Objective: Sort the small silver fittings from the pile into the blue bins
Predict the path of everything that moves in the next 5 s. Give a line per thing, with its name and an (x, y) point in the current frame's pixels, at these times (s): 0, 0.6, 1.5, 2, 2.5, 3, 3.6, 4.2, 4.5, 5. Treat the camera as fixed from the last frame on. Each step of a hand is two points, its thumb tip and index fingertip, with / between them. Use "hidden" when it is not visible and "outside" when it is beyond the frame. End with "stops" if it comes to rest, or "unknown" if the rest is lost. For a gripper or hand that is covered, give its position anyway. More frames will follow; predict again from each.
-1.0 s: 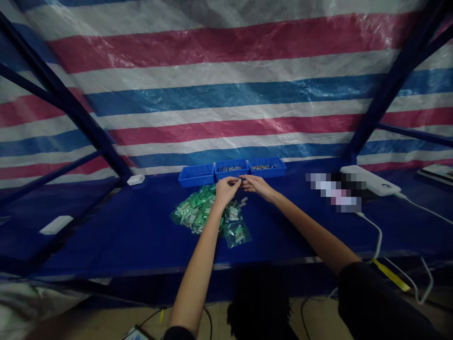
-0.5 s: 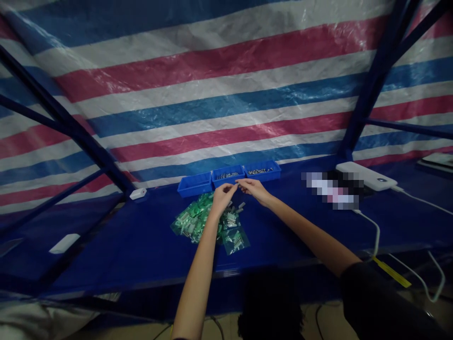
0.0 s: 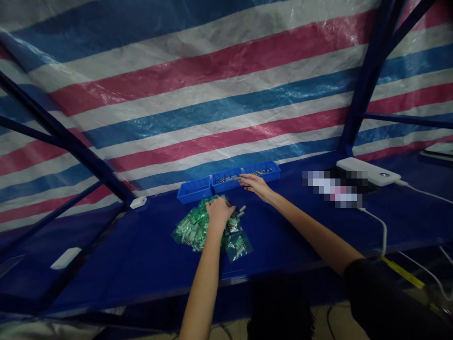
small silver fitting: hidden (232, 189) (241, 190) (238, 173) hidden hidden hidden hidden hidden hidden
small silver fitting: hidden hidden hidden hidden hidden (235, 196) (239, 190) (233, 179) hidden hidden
left hand: (235, 207)/(231, 210) (233, 188)/(234, 190) (225, 207)/(224, 201) (224, 206)/(226, 202) (233, 205)/(234, 206) (235, 195)/(233, 192) (221, 189)/(215, 182) (216, 194)/(210, 185) (220, 194)/(217, 186) (236, 255)/(238, 235)
right hand: (242, 179)/(239, 177) (233, 190)/(231, 189) (240, 188)/(241, 188) (238, 183)/(237, 175) (239, 196)/(234, 194) (237, 199)/(235, 199) (239, 190)/(238, 189) (236, 183)/(235, 176) (236, 210)/(229, 199) (241, 215)/(238, 211)

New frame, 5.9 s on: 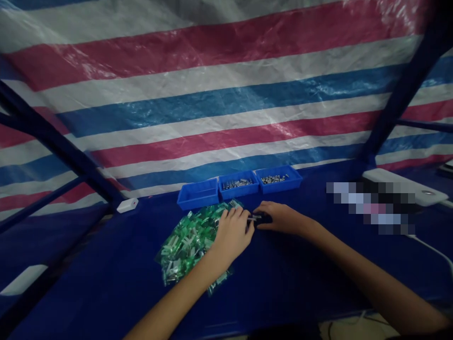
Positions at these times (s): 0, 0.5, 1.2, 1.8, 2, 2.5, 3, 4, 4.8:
small silver fitting: (253, 217) (248, 216) (247, 216) (249, 184) (239, 185) hidden hidden hidden hidden
small silver fitting: hidden hidden hidden hidden hidden (243, 217) (243, 211) (257, 203) hidden
left hand: (252, 221)/(251, 220) (253, 224)/(250, 219) (245, 215)/(249, 224) (253, 235)/(255, 231) (253, 234)/(256, 226) (251, 220)/(249, 219) (243, 211)/(244, 207) (255, 247)/(252, 245) (244, 220)/(244, 211)
right hand: (258, 227)/(252, 215) (253, 220)/(248, 217) (246, 212)/(243, 211) (252, 184)/(250, 184) (246, 187)/(242, 184) (245, 214)/(240, 213) (247, 215)/(240, 207) (254, 196)/(258, 201) (246, 208)/(244, 215)

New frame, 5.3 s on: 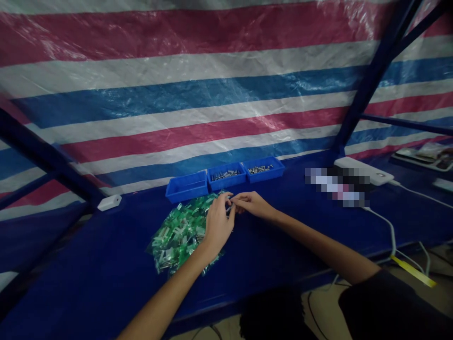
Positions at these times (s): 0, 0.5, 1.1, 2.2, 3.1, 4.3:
small silver fitting: (231, 201) (228, 196) (238, 192) hidden hidden hidden
left hand: (233, 206)/(233, 195) (229, 197)/(225, 190) (240, 220)/(234, 218) (231, 213)/(231, 213) (232, 201)/(230, 201) (226, 197)/(229, 200)
right hand: (232, 201)/(231, 206) (232, 199)/(229, 199) (237, 191)/(236, 190) (227, 201)/(225, 201) (232, 195)/(231, 195) (231, 196)/(230, 198)

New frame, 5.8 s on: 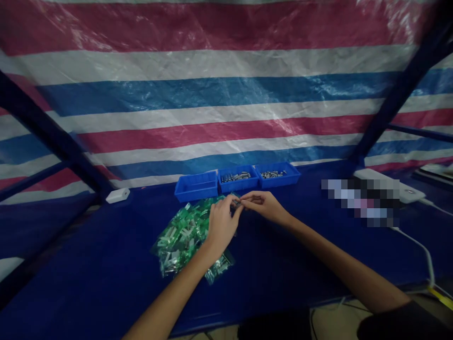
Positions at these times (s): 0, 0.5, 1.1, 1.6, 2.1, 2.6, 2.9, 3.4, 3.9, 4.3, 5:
small silver fitting: (239, 202) (241, 198) (255, 194) hidden hidden hidden hidden hidden hidden hidden hidden
small silver fitting: hidden hidden hidden (233, 231) (233, 231) (234, 229) (234, 230) (235, 231) (234, 218) (245, 201) (246, 214)
left hand: (241, 205)/(240, 203) (243, 200)/(243, 194) (272, 236)/(275, 225) (298, 294)/(286, 283) unknown
right hand: (243, 204)/(240, 201) (246, 204)/(242, 200) (255, 190)/(253, 193) (238, 206)/(233, 199) (237, 230)/(234, 228) (237, 233)/(232, 228) (236, 236)/(233, 229) (237, 237)/(233, 230) (236, 224)/(234, 217) (249, 206)/(247, 195) (250, 216)/(243, 212)

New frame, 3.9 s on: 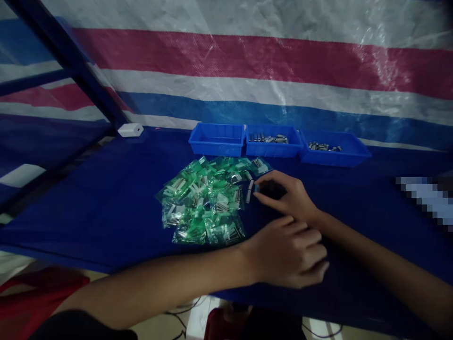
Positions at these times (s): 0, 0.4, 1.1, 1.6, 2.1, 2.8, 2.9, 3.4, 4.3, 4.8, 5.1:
small silver fitting: (256, 188) (285, 169) (279, 188) (280, 181) hidden hidden hidden hidden hidden hidden hidden
small silver fitting: (248, 196) (248, 196) (248, 196) (248, 196) (248, 196) (264, 189) (266, 188) (279, 182) hidden hidden hidden
left hand: (330, 268)/(314, 265) (275, 182)/(279, 201) (271, 182)/(278, 204) (279, 186)/(284, 205) (328, 274)/(311, 258) (299, 207)/(299, 213) (279, 186)/(278, 193) (275, 175)/(273, 187) (267, 193)/(271, 185) (280, 197)/(286, 185) unknown
right hand: (257, 196)/(255, 186) (289, 179)/(288, 162) (284, 192)/(273, 184) (289, 175)/(275, 178) (273, 157)/(268, 149) (266, 201)/(258, 192) (265, 201)/(260, 194) (287, 185)/(282, 182) (288, 141)/(282, 131) (257, 201)/(246, 176) (259, 185)/(248, 174)

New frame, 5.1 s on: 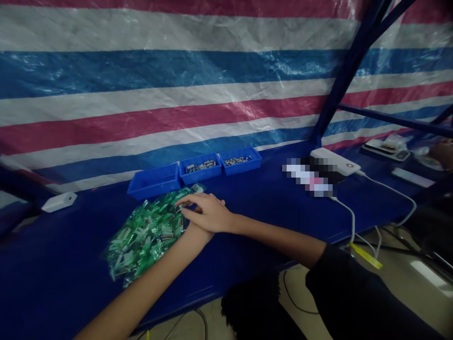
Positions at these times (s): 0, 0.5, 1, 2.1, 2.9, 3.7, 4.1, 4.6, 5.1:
small green plastic bag: hidden hidden (202, 192) (212, 191) (157, 159) (161, 174) (162, 181) stops
right hand: (183, 212)/(174, 207) (204, 184)/(198, 186) (202, 194)/(202, 198) (212, 197)/(211, 190) (212, 174)/(210, 167) (210, 188)/(206, 188) (214, 189)/(210, 188) (200, 196)/(200, 187) (204, 191)/(204, 184)

